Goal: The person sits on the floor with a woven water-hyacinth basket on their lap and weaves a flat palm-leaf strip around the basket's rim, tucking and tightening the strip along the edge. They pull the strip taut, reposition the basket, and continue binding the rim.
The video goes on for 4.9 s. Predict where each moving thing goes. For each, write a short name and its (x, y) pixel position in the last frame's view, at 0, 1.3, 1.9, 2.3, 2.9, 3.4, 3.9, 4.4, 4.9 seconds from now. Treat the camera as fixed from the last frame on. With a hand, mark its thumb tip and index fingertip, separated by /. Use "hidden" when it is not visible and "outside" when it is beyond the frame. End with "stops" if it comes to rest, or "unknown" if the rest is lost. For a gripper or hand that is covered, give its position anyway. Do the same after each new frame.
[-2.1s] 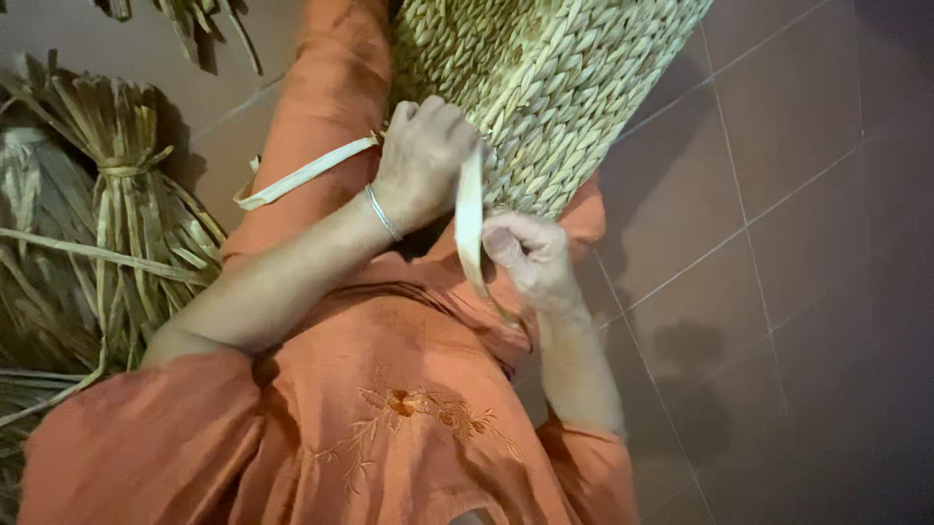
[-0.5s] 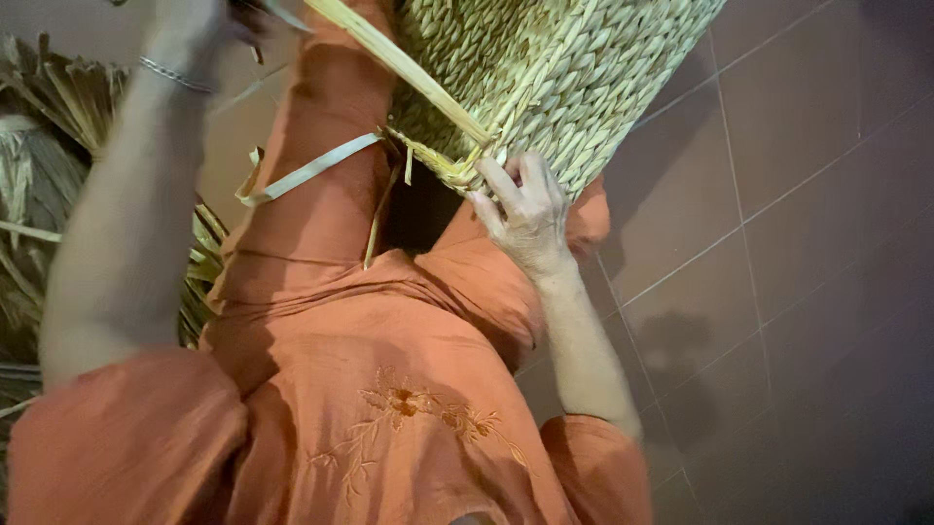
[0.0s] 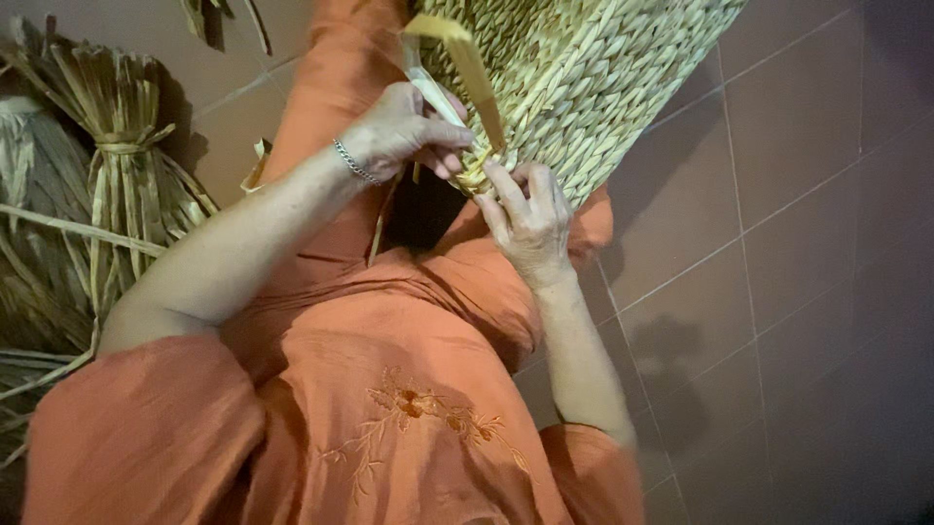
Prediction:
woven water-hyacinth basket: (558, 79) (565, 67) (574, 64) (559, 87) (555, 82) (551, 92) (554, 87) stops
flat palm-leaf binding strip: (445, 36) (446, 46) (477, 63) (528, 240) (513, 213) (488, 204) (423, 230) (373, 106) (375, 90)
left hand: (467, 131)/(462, 120) (486, 140)/(491, 140) (491, 136)/(494, 142) (487, 161)/(493, 147) (478, 154)/(470, 149) (480, 159)/(465, 158) (475, 173)/(470, 151) (329, 71)/(346, 71) unknown
right hand: (478, 195)/(488, 161) (487, 188)/(506, 164) (527, 185)/(526, 186) (599, 344)/(595, 343) (526, 241)/(531, 214) (485, 219)/(490, 245) (447, 265)/(445, 267) (479, 194)/(492, 157) (482, 190)/(481, 166)

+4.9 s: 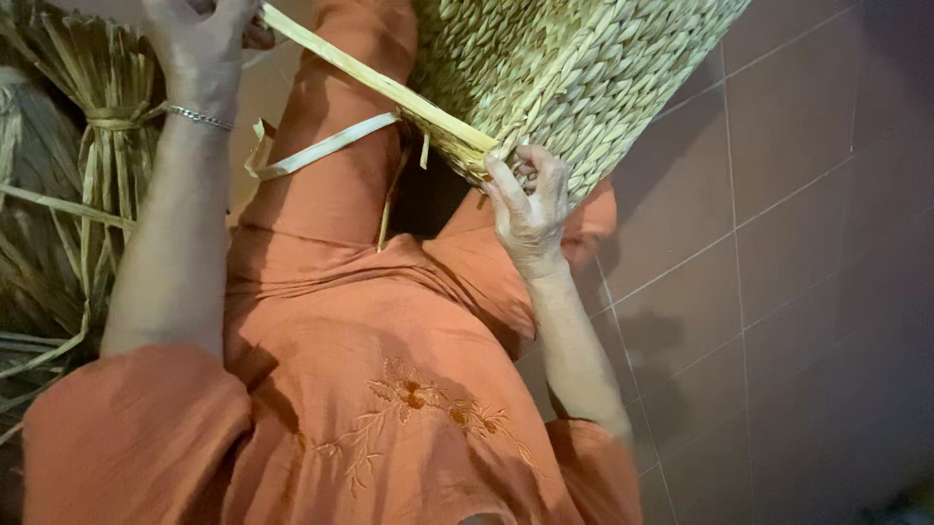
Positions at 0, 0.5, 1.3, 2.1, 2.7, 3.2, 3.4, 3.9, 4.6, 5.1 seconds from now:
woven water-hyacinth basket: (563, 76) (565, 80) (569, 77) (573, 59) (576, 55) (571, 70) (569, 75) (562, 81) (569, 75) (563, 82)
flat palm-leaf binding strip: (380, 76) (382, 60) (466, 37) (483, 42) (491, 52) (466, 70) (521, 177) (540, 242) (501, 193) (478, 216)
right hand: (487, 184)/(490, 159) (492, 177)/(494, 160) (487, 176)/(494, 160) (492, 177)/(505, 150) (497, 159)/(517, 148) (536, 182)/(544, 187) (603, 255)/(607, 253) (591, 347)/(597, 350) (503, 197)/(514, 206) (477, 218)/(487, 238)

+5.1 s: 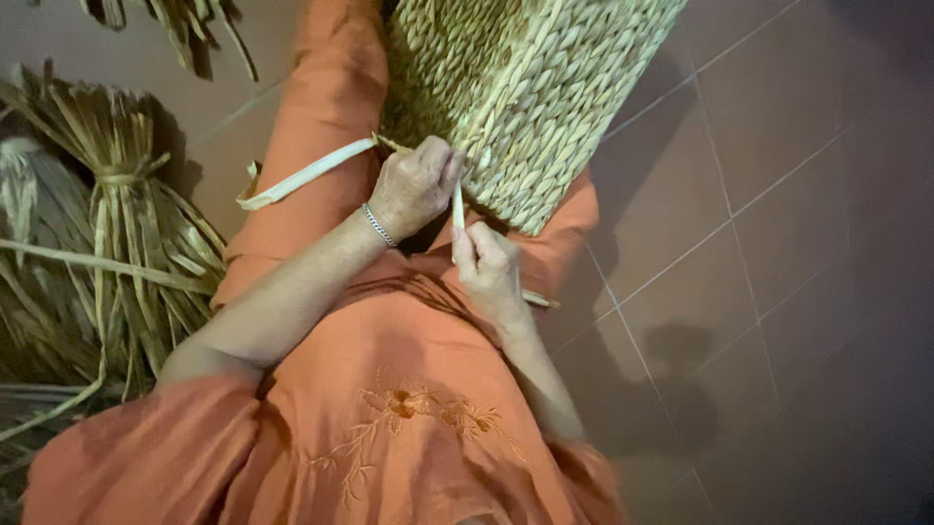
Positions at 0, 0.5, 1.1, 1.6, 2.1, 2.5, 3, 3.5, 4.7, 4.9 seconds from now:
woven water-hyacinth basket: (522, 90) (541, 60) (548, 76) (515, 96) (522, 114) (577, 131) (530, 124) (524, 127) (512, 111) (511, 108)
flat palm-leaf binding strip: (460, 226) (459, 226) (459, 226) (459, 226) (716, 262) (586, 281) (539, 42) (563, 46) (783, 110) (759, 85)
left hand: (462, 158)/(446, 163) (429, 167)/(426, 138) (563, 164)/(553, 150) (569, 166)/(597, 127) (566, 172)/(584, 148) (661, 247)/(693, 194) outside outside (641, 177)/(648, 153) (642, 166)/(641, 157)
right hand: (457, 228)/(469, 245) (507, 232)/(554, 200) (622, 204)/(669, 175) (619, 219)/(642, 196) (708, 280)/(693, 279) (625, 353)/(624, 329) (642, 203)/(675, 178) (635, 196)/(665, 189) stops

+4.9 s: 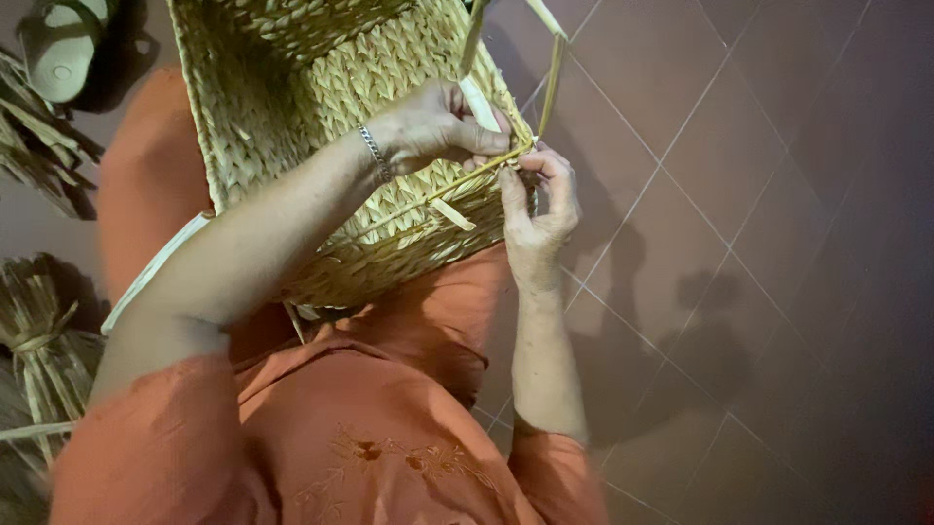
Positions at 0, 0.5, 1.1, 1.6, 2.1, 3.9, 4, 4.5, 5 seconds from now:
flat palm-leaf binding strip: (552, 29) (513, 74) (514, 252) (524, 242) (529, 237) (453, 69) (451, 66) (468, 61) (492, 57)
left hand: (501, 142)/(503, 134) (496, 177)/(480, 167) (498, 169)/(506, 149) (511, 161)/(499, 156) (510, 165)/(520, 143) outside/(321, 12) outside/(332, 8) (488, 140)/(495, 124) (495, 154)/(490, 141)
right hand: (506, 171)/(525, 161) (539, 235)/(542, 236) (511, 352)/(521, 326) (519, 220)/(519, 234) (533, 241)/(530, 259) (516, 158)/(529, 148) (512, 168)/(532, 147) (502, 173)/(543, 157) (496, 172)/(516, 163)

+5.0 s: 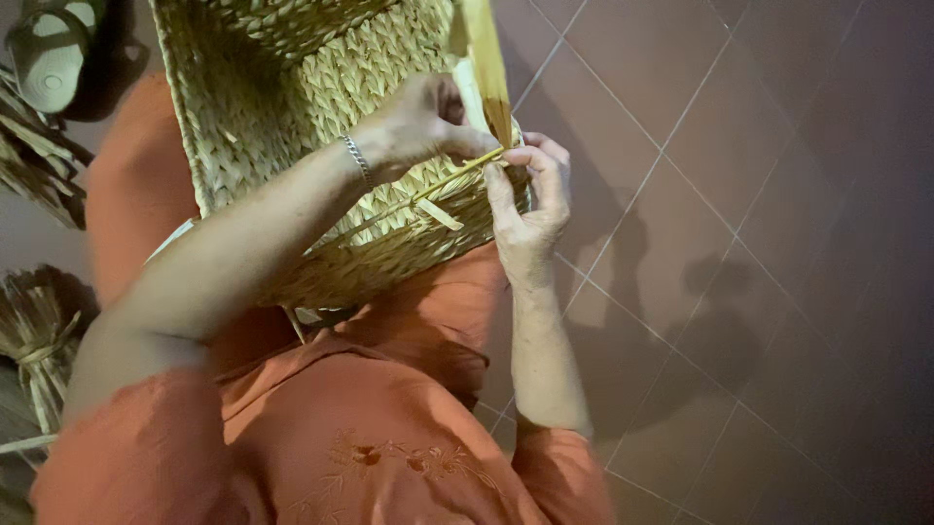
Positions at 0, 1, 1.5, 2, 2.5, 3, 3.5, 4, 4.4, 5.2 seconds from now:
woven water-hyacinth basket: (341, 139) (343, 146) (340, 135) (341, 139) (342, 141) (344, 138) (342, 135) (341, 135) (341, 136) (350, 157)
flat palm-leaf binding strip: (482, 51) (501, 232) (491, 227) (490, 252) (359, 148) (404, 87) (418, 67) (416, 74) (447, 70) (452, 103)
left hand: (489, 149)/(484, 136) (467, 177)/(475, 140) (478, 166)/(486, 142) (479, 171)/(485, 147) (435, 108)/(449, 106) (355, 22)/(345, 36) (381, 52)/(413, 90) (446, 136)/(444, 125) (465, 163)/(463, 148) (470, 151)/(471, 156)
right hand: (491, 168)/(510, 158) (527, 333)/(534, 329) (500, 238)/(507, 212) (483, 238)/(485, 257) (506, 192)/(517, 176) (472, 176)/(534, 143) (470, 176)/(524, 151) (470, 178)/(486, 173) (467, 177)/(487, 167) (477, 192)/(486, 198)

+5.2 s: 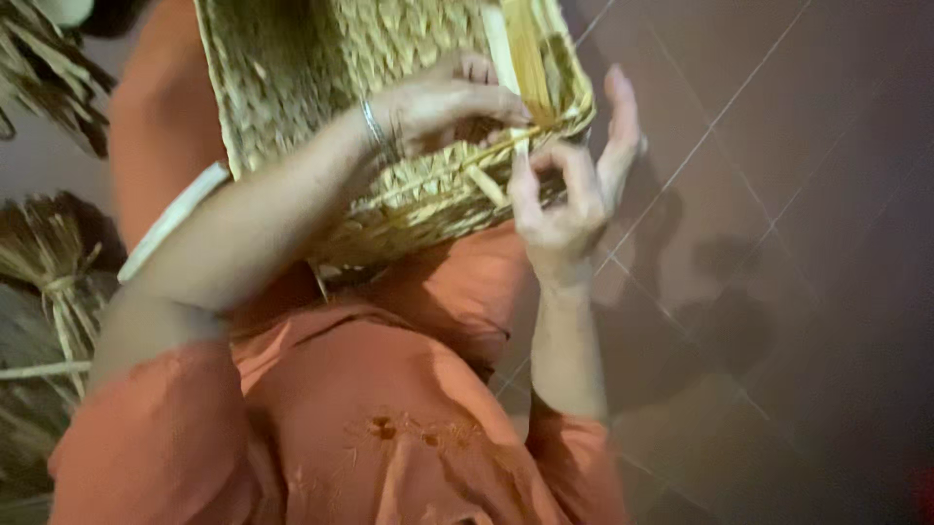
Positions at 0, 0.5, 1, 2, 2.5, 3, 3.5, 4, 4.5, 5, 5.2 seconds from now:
flat palm-leaf binding strip: (514, 51) (532, 206) (511, 223) (520, 279) (385, 210) (491, 226) (491, 194) (480, 115) (471, 47) (498, 74) (514, 77)
left hand: (526, 110)/(524, 116) (531, 124)/(537, 115) (527, 139)/(520, 133) (502, 192)/(536, 146) (512, 156)/(519, 141) (500, 204)/(521, 169) (517, 140)/(529, 121) unknown
right hand: (529, 158)/(540, 166) (551, 311)/(559, 309) (505, 306)/(515, 287) (531, 288)/(516, 289) (556, 138)/(575, 123) (541, 146)/(562, 118) (540, 143)/(556, 107) (524, 152)/(562, 100) (529, 155)/(570, 100) (529, 159)/(594, 102) (527, 160)/(597, 116)

